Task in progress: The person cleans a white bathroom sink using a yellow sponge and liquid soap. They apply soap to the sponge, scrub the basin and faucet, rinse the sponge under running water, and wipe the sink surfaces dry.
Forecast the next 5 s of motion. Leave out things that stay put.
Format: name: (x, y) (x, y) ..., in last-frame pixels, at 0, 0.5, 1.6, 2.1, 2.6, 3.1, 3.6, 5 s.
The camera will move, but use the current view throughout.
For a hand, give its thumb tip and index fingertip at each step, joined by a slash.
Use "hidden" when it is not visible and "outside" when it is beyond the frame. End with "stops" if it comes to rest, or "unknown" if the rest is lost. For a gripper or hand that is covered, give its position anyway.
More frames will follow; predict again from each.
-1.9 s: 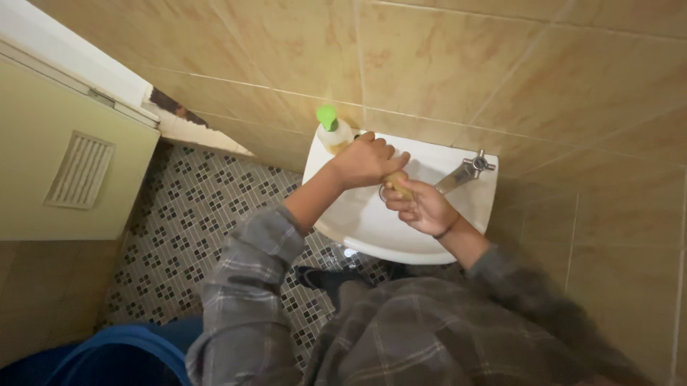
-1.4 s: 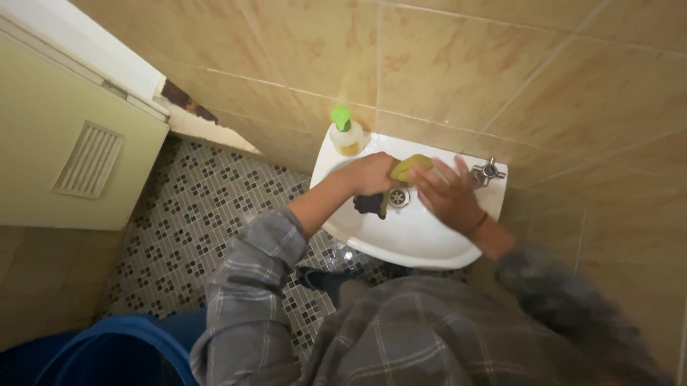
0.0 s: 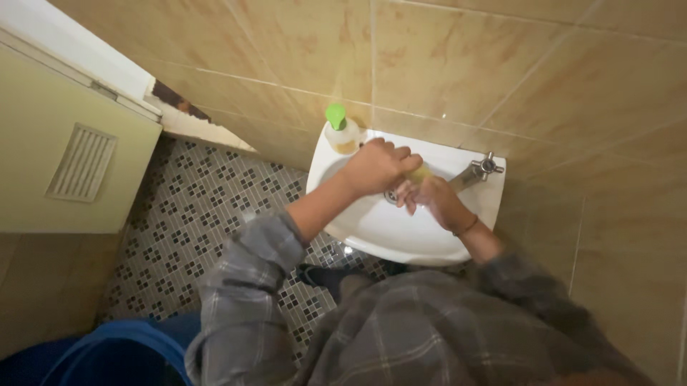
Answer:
yellow cloth with dark trim: (418, 174) (390, 195) (383, 136) (402, 173) (392, 173) (394, 171) (371, 196) (410, 188)
left hand: (406, 177)/(413, 162) (416, 180)/(415, 174) (403, 175)/(439, 165) (404, 166)/(408, 139) (390, 182)/(385, 155) (388, 182)/(383, 163) (396, 190)/(390, 167) (395, 189)/(397, 181)
right hand: (422, 181)/(406, 185) (414, 167)/(408, 150) (388, 192)/(400, 195) (395, 188)/(410, 192) (405, 183)/(406, 193) (399, 218)/(419, 176) (402, 167)/(385, 154) (406, 201)/(415, 185)

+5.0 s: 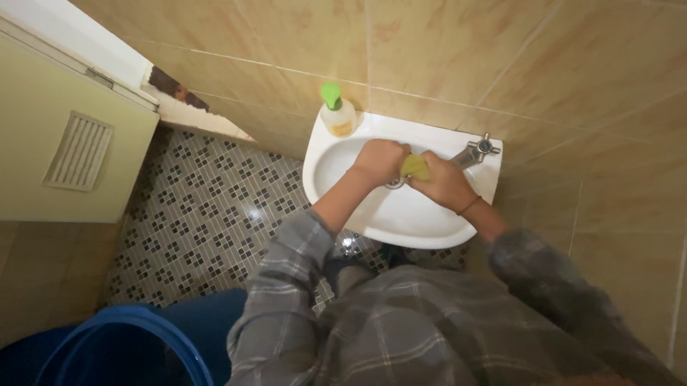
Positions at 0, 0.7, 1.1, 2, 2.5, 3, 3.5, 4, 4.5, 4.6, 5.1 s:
yellow cloth with dark trim: (414, 167) (394, 148) (400, 145) (408, 161) (364, 160) (398, 173) (432, 185) (429, 208) (422, 195) (409, 190) (401, 174)
left hand: (399, 169)/(401, 160) (408, 156)/(404, 122) (393, 147)/(392, 120) (395, 150)/(409, 130) (396, 134)/(403, 105) (388, 120)/(376, 71) (405, 146)/(433, 107) (409, 163)/(436, 145) (409, 161)/(445, 132) (411, 159)/(444, 124) (404, 140)/(397, 95)
right hand: (411, 180)/(419, 164) (409, 133)/(393, 113) (408, 150)/(408, 139) (396, 174)/(399, 153) (384, 130)/(368, 105) (396, 120)/(393, 104) (401, 158)/(403, 157) (409, 179)/(408, 179) (416, 185)/(406, 170) (414, 182)/(401, 162) (396, 165)/(385, 153)

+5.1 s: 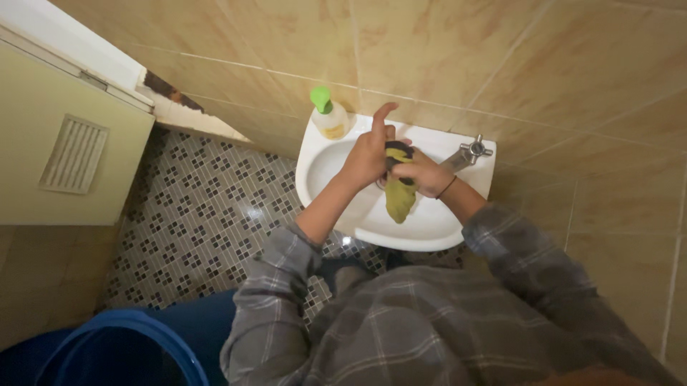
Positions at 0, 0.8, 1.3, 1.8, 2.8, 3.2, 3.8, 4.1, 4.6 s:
yellow cloth with dark trim: (398, 182) (392, 162) (379, 172) (375, 198) (358, 230) (351, 241) (332, 210) (329, 206) (431, 231)
left hand: (401, 148)/(393, 104) (378, 146)/(377, 119) (358, 178)/(357, 173) (336, 175)/(342, 170) (281, 225)/(285, 214) (287, 242)/(276, 229) (318, 218)/(314, 201) (327, 217)/(320, 205) (445, 261)/(435, 239)
right hand: (393, 173)/(382, 161) (386, 178)/(385, 151) (394, 174)/(393, 152) (405, 210)/(408, 188) (417, 268)/(414, 250) (375, 250)/(367, 223) (328, 231)/(322, 216) (334, 231)/(324, 213) (450, 257)/(436, 238)

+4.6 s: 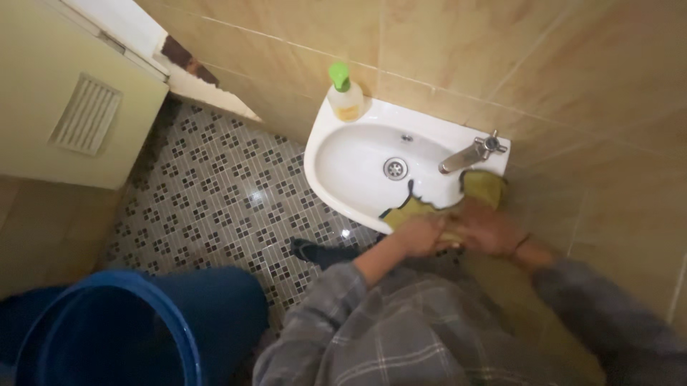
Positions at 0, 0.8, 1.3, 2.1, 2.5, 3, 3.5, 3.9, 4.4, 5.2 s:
yellow cloth with dark trim: (442, 212) (390, 193) (401, 179) (358, 203) (369, 212) (414, 223) (411, 223) (417, 229) (424, 224) (400, 219)
left hand: (454, 243)/(445, 221) (382, 207)/(369, 195) (386, 202)/(376, 189) (347, 214)/(335, 206) (357, 223)/(363, 202) (390, 236)/(391, 216) (379, 228)/(384, 220) (390, 232)/(393, 225) (405, 224)/(411, 215) (383, 221)/(385, 216)
right hand: (459, 241)/(446, 220) (386, 216)/(384, 190) (392, 200)/(400, 176) (361, 223)/(354, 193) (379, 233)/(366, 211) (419, 246)/(419, 210) (433, 239)/(422, 220) (437, 241)/(424, 219) (439, 235)/(430, 219) (403, 229)/(403, 217)

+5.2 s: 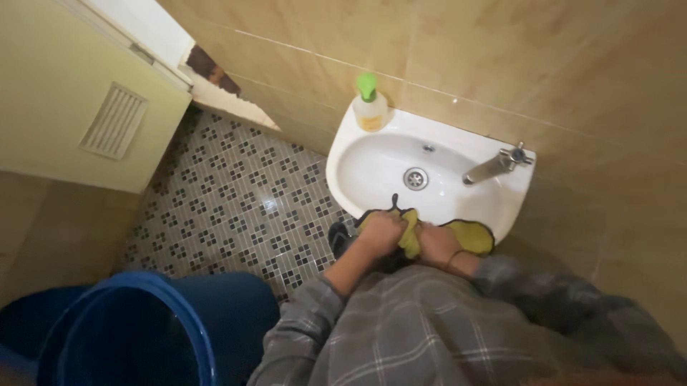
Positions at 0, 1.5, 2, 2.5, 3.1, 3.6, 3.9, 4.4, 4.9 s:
yellow cloth with dark trim: (414, 234) (340, 170) (341, 167) (348, 189) (422, 234) (473, 224) (474, 215) (444, 230) (440, 234)
left hand: (397, 235)/(399, 230) (338, 162)/(346, 160) (343, 157)/(353, 153) (336, 183)/(347, 171) (404, 228)/(402, 221) (483, 262)/(462, 227) (483, 256)/(462, 212) (430, 244)/(430, 236) (427, 245)/(425, 240)
right hand: (417, 243)/(417, 231) (315, 184)/(322, 174) (318, 185)/(325, 166) (334, 208)/(335, 191) (433, 254)/(425, 222) (488, 242)/(481, 228) (482, 231)/(480, 218) (449, 252)/(443, 228) (437, 252)/(436, 232)

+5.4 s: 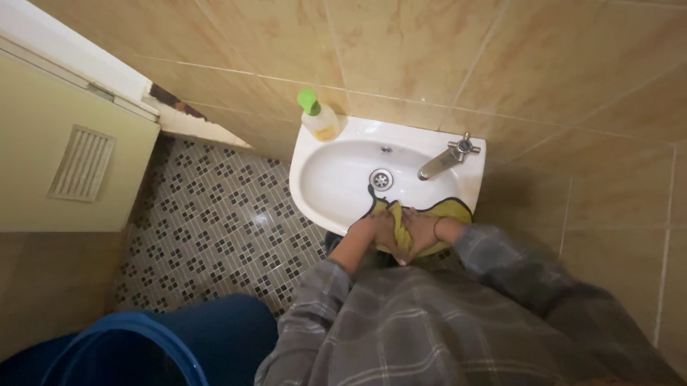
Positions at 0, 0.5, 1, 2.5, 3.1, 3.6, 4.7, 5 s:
yellow cloth with dark trim: (406, 226) (395, 208) (392, 204) (399, 243) (396, 225) (392, 214) (398, 191) (404, 192)
left hand: (398, 265)/(395, 222) (395, 228)/(374, 191) (395, 216)/(380, 184) (384, 257)/(382, 247) (367, 223)/(361, 218) (375, 220)/(365, 218) (382, 207)/(374, 192) (367, 208)/(356, 188)
right hand: (406, 265)/(392, 219) (389, 231)/(397, 197) (390, 226)/(393, 189) (408, 262)/(402, 237) (412, 219)/(411, 208) (410, 215)/(408, 203) (390, 218)/(394, 196) (378, 217)/(387, 189)

